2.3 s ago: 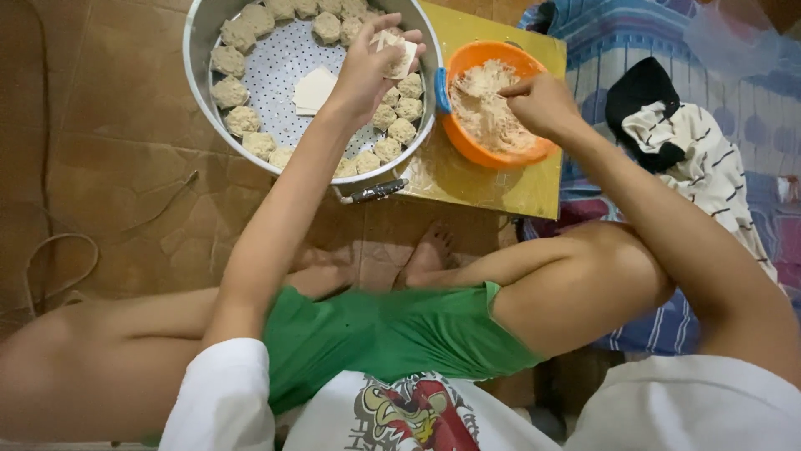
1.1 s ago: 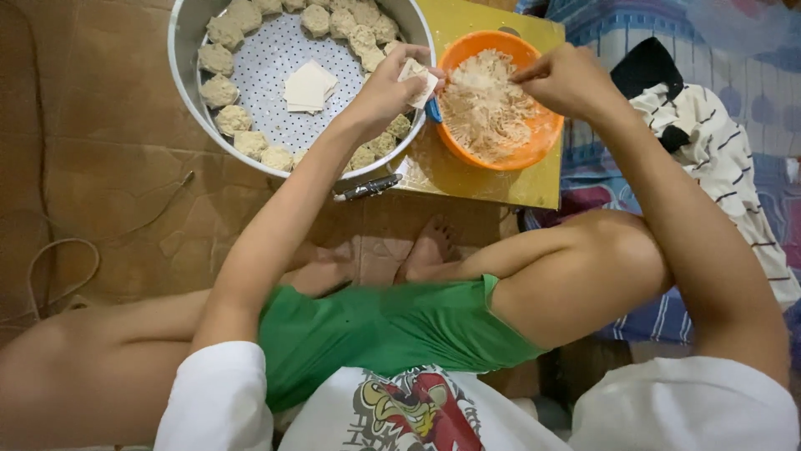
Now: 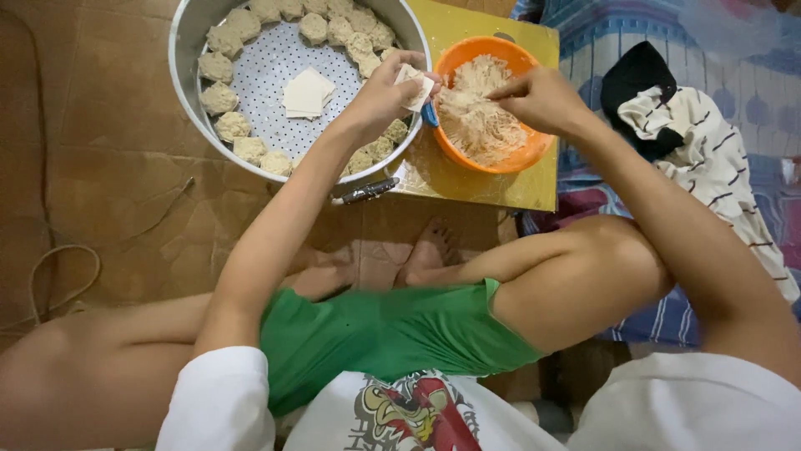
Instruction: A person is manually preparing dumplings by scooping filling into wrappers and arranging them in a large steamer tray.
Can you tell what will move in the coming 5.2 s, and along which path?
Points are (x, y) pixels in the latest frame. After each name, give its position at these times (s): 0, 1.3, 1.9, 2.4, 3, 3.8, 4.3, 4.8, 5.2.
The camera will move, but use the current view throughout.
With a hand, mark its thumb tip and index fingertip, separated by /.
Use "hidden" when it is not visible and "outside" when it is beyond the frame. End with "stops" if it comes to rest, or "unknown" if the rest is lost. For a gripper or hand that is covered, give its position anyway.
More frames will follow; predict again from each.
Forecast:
square dumpling wrapper with filling: (414, 85) (386, 44) (380, 41) (382, 45) (384, 40) (390, 46) (392, 41) stops
metal fork: (487, 99) (447, 44) (448, 43) (459, 30) (451, 48) (458, 43) (460, 41) (453, 39) (469, 29)
left hand: (428, 82)/(428, 64) (387, 35)/(388, 3) (381, 33)/outside (387, 44)/outside (383, 47)/(393, 7) (389, 50)/(405, 31) (390, 50)/(405, 33) (388, 44)/(403, 28) (387, 44)/(402, 27)
right hand: (500, 101)/(487, 104) (503, 54)/(464, 45) (495, 52)/(463, 40) (516, 39)/(476, 27) (504, 60)/(464, 46) (514, 52)/(473, 44) (511, 44)/(474, 39) (507, 44)/(467, 35) (521, 37)/(487, 22)

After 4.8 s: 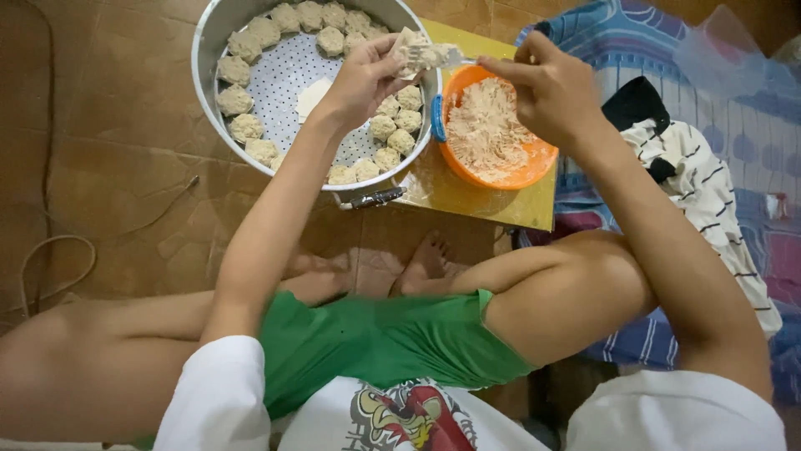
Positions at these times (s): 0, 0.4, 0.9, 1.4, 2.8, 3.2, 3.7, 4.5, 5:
square dumpling wrapper with filling: (411, 54) (409, 53) (407, 49) (407, 44) (393, 45) (379, 35) (370, 34) (372, 30) (376, 30)
metal fork: (467, 60) (482, 51) (478, 53) (495, 40) (446, 56) (461, 37) (425, 62) (424, 54) (447, 32)
left hand: (406, 60)/(420, 46) (405, 60)/(419, 45) (402, 57)/(414, 46) (400, 54)/(412, 33) (384, 33)/(387, 7) (369, 26)/outside (359, 25)/outside (360, 32)/outside (376, 28)/outside
right hand: (517, 68)/(480, 57) (531, 63)/(500, 47) (528, 63)/(493, 53) (541, 51)/(511, 35) (501, 69)/(456, 56) (506, 58)/(473, 41) (473, 85)/(437, 62) (487, 71)/(436, 55) (494, 57)/(460, 32)

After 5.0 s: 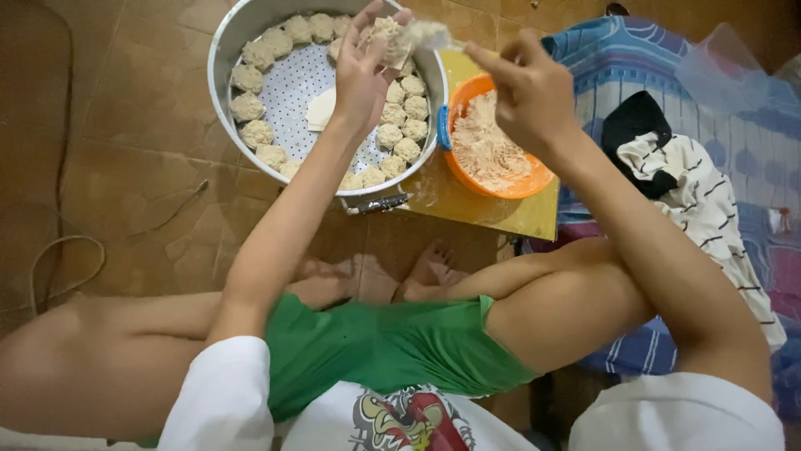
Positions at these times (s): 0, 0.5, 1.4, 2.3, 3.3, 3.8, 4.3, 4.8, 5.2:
square dumpling wrapper with filling: (388, 41) (387, 41) (387, 42) (393, 62) (402, 67) (405, 66) (388, 50) stops
metal fork: (457, 45) (456, 54) (490, 35) (500, 121) (521, 102) (449, 75) (467, 59) (455, 66) (452, 59)
left hand: (388, 40)/(380, 9) (385, 39)/(382, 6) (385, 42)/(377, 13) (385, 62)/(379, 28) (394, 65)/(399, 35) (402, 62)/(410, 32) (381, 48)/(387, 21) (389, 51)/(392, 24) (392, 46)/(395, 19)
right hand: (501, 69)/(469, 45) (502, 79)/(468, 56) (530, 70)/(502, 37) (536, 123)/(515, 128) (541, 106)/(526, 105) (494, 101)/(463, 79) (511, 87)/(481, 60) (504, 87)/(467, 67) (501, 85)/(465, 60)

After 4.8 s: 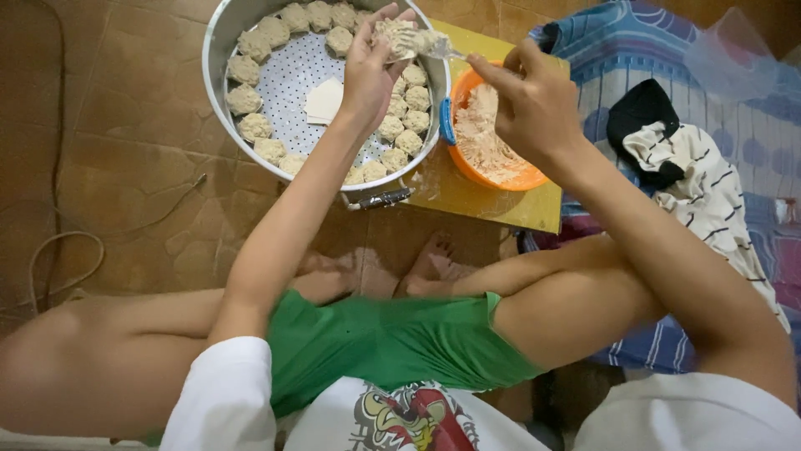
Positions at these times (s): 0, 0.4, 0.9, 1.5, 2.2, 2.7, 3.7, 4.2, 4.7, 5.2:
square dumpling wrapper with filling: (393, 39) (394, 36) (391, 34) (386, 33) (388, 31) (392, 32) (392, 53) stops
metal fork: (459, 55) (456, 48) (463, 56) (460, 58) (453, 59) (460, 49) (522, 128) (519, 127) (509, 139) (507, 140)
left hand: (389, 40)/(393, 12) (392, 35)/(396, 6) (392, 40)/(390, 5) (390, 30)/(387, 1) (390, 31)/(390, 1) (398, 48)/(395, 10) (403, 46)/(398, 24) (398, 50)/(399, 24) (404, 52)/(405, 32) (389, 32)/(402, 28)
right hand: (509, 77)/(471, 57) (506, 76)/(470, 49) (510, 77)/(475, 58) (504, 79)/(473, 58) (500, 77)/(465, 62) (516, 66)/(474, 47) (546, 129)/(526, 127) (538, 132)/(528, 131) (531, 140)/(512, 144) (522, 140)/(514, 141)

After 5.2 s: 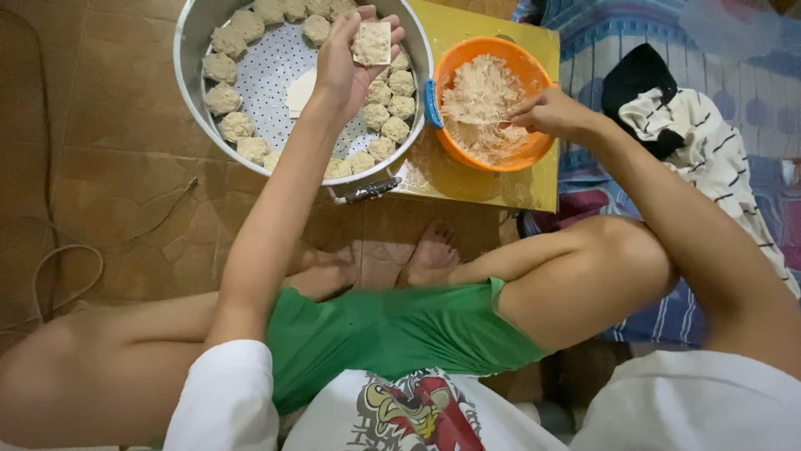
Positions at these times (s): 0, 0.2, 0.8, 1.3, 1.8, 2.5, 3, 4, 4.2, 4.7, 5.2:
square dumpling wrapper with filling: (372, 44) (372, 43) (384, 48) (385, 39) (373, 31) (367, 27) (369, 25) (362, 18) (359, 18) (362, 20) (365, 23)
metal fork: (496, 121) (496, 120) (503, 105) (443, 42) (428, 60) (438, 46) (435, 41) (419, 52) (424, 38) (419, 43) (437, 30)
left hand: (361, 19)/(375, 13) (361, 17)/(376, 12) (398, 40)/(391, 18) (365, 15)/(387, 5) (374, 26)/(375, 1) (368, 29)/outside (369, 21)/outside (362, 22)/outside (360, 22)/outside (359, 21)/outside (365, 21)/outside
right hand: (511, 120)/(503, 122) (510, 118)/(500, 121) (512, 106)/(503, 107) (485, 67)/(458, 43) (467, 79)/(438, 62) (485, 67)/(450, 46) (484, 61)/(445, 42) (467, 74)/(428, 52) (472, 66)/(434, 40) (467, 66)/(428, 43) (484, 52)/(448, 30)

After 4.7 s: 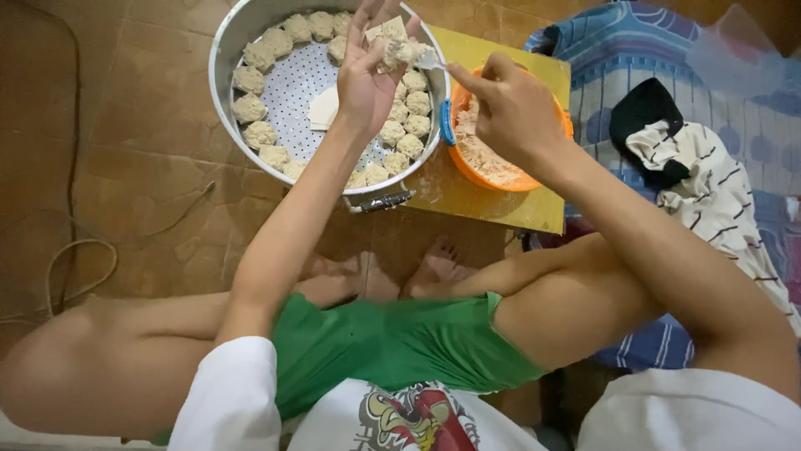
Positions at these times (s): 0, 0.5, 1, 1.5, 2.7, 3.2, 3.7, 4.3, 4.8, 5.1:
square dumpling wrapper with filling: (388, 43) (391, 45) (400, 51) (416, 71) (411, 70) (406, 68) (405, 68) (408, 67) (400, 76) (401, 80)
metal fork: (441, 66) (458, 55) (529, 75) (503, 129) (465, 69) (466, 76) (473, 70) (481, 71) (467, 84) (466, 84)
left hand: (386, 43)/outside (391, 43)/(377, 6) (397, 38)/(392, 11) (411, 61)/(424, 38) (406, 61)/(431, 53) (412, 63)/(423, 36) (412, 72)/(418, 23) (411, 63)/(413, 17) (405, 72)/(421, 67) (401, 70)/(405, 45)
right hand: (485, 90)/(450, 67) (502, 77)/(469, 56) (570, 94)/(532, 78) (524, 134)/(507, 132) (504, 88)/(477, 69) (508, 90)/(474, 78) (512, 85)/(483, 73) (529, 79)/(490, 70) (521, 94)/(475, 86) (517, 92)/(473, 86)

